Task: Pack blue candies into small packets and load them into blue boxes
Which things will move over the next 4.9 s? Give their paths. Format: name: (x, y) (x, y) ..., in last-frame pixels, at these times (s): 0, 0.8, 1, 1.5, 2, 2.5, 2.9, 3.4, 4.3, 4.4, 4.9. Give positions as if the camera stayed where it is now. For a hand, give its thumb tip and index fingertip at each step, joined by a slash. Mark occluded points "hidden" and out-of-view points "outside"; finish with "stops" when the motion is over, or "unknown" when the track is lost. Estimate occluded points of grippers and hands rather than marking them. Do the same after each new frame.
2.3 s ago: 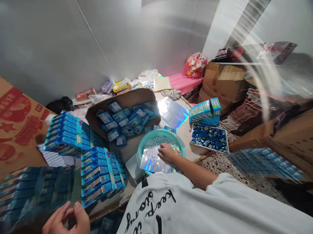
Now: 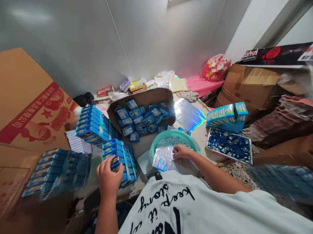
holographic sticker sheet: (171, 161) (175, 161) (175, 161) (178, 158) stops
small silver sticker: hidden hidden hidden (146, 156) (161, 163) (157, 165) (158, 163) (146, 157) (122, 155) (119, 155) (104, 154)
left hand: (120, 162)/(115, 156) (107, 168)/(104, 166) (107, 168)/(105, 167) (107, 163)/(101, 159) (113, 160)/(107, 152) (116, 158)/(112, 152) (114, 160)/(110, 152) (125, 160)/(125, 149) (113, 160)/(113, 152) (111, 159)/(113, 152) (100, 149)/(102, 149)
right hand: (175, 158)/(176, 155) (168, 155)/(166, 153) (164, 156)/(162, 155) (146, 158)/(142, 155) (163, 165)/(160, 159) (163, 162)/(161, 162) (162, 162)/(160, 162) (148, 157)/(145, 158) (104, 165)/(107, 158) (103, 163)/(106, 157) (102, 154)/(105, 147)

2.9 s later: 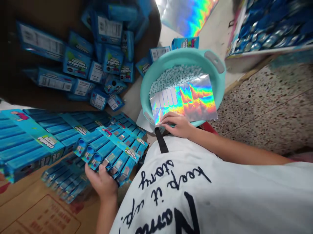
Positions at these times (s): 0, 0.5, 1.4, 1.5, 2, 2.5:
small silver sticker: (159, 126) (139, 145) (102, 172) (97, 176) (72, 195) (65, 187)
left hand: (104, 164)/(90, 158) (110, 180)/(91, 181) (90, 203)/(80, 187) (86, 202)/(80, 187) (54, 201)/(65, 186) (52, 196)/(65, 182)
right hand: (164, 125)/(161, 125) (141, 157)/(137, 152) (78, 227)/(80, 203) (75, 223)/(75, 205) (62, 210)/(61, 190) (49, 212)/(65, 181)

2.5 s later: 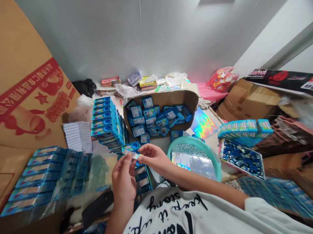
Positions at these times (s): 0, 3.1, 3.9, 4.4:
small silver sticker: (135, 156) (147, 175) hidden hidden
small silver sticker: hidden (201, 163) (163, 179) (138, 156)
left hand: (130, 155)/(129, 155) (148, 191)/(137, 185) (155, 171)/(148, 165) (134, 155)/(131, 155)
right hand: (138, 159)/(140, 152) (201, 149)/(197, 160) (177, 176)/(161, 158) (144, 160)/(139, 152)

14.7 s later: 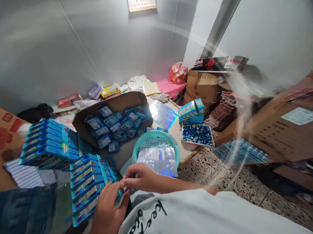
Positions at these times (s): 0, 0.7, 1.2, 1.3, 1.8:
small silver sticker: (122, 182) (109, 181) (72, 175) (73, 173) (79, 166)
left hand: (128, 193)/(127, 182) (110, 181)/(107, 180) (65, 170)/(67, 172) (64, 166)/(69, 167) (73, 161)/(69, 167)
right hand: (121, 185)/(128, 184) (108, 197)/(109, 178) (73, 183)/(79, 170) (71, 182)/(78, 173) (77, 166)/(86, 167)

